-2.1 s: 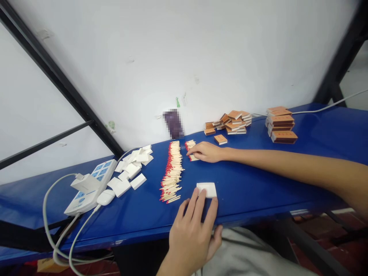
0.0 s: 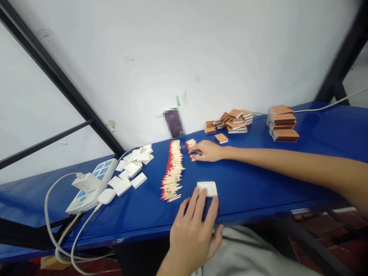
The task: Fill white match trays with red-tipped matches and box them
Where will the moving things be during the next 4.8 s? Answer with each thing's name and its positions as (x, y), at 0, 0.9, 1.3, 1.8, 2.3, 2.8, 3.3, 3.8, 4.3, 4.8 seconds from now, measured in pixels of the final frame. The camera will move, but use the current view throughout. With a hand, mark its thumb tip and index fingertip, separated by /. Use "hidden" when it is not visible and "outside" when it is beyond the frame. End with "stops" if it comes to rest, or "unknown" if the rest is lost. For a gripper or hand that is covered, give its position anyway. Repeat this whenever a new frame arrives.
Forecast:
bunch of red-tipped matches: (194, 158) (194, 158) (194, 158) (195, 158) (195, 158) (195, 158) (195, 161) (197, 162) (199, 162) (201, 162)
right hand: (194, 157)/(189, 155) (194, 156)/(190, 155) (194, 155)/(189, 156) (194, 153)/(189, 155) (194, 166)/(189, 157) (196, 164)/(192, 159) (198, 163)/(195, 163) (202, 166)/(201, 166) (205, 169)/(204, 167) (207, 168)/(204, 166)

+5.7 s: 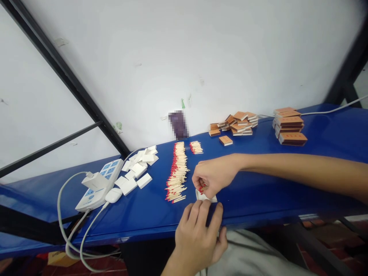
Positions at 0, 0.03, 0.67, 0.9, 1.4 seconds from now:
white match tray: (206, 195) (206, 195) (208, 191) stops
right hand: (210, 197)/(205, 195) (209, 196)/(205, 194) (211, 191)/(204, 194) (211, 179)/(201, 185) (207, 186)/(203, 186)

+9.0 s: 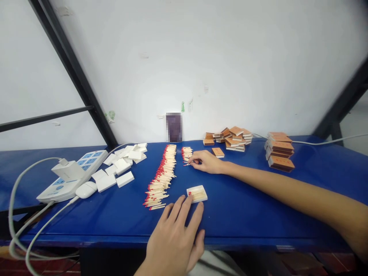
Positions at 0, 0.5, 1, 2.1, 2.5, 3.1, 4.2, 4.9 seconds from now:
right hand: (192, 163)/(189, 165) (191, 161)/(193, 159) (195, 158)/(191, 157) (192, 160)/(190, 162) (189, 162)/(190, 163) (192, 156)/(194, 160) (190, 160)/(192, 163) (189, 166)/(190, 161)

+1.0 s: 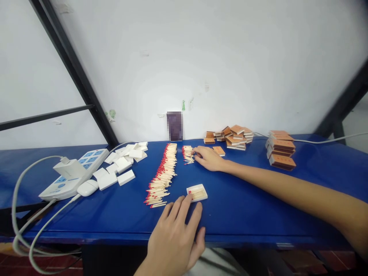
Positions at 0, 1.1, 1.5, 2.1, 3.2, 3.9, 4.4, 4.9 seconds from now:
right hand: (196, 157)/(192, 156) (192, 159)/(191, 160) (190, 161)/(190, 161) (193, 155)/(194, 159) (191, 159)/(192, 161) (190, 164)/(191, 159) (189, 166)/(189, 160) (190, 165)/(189, 164)

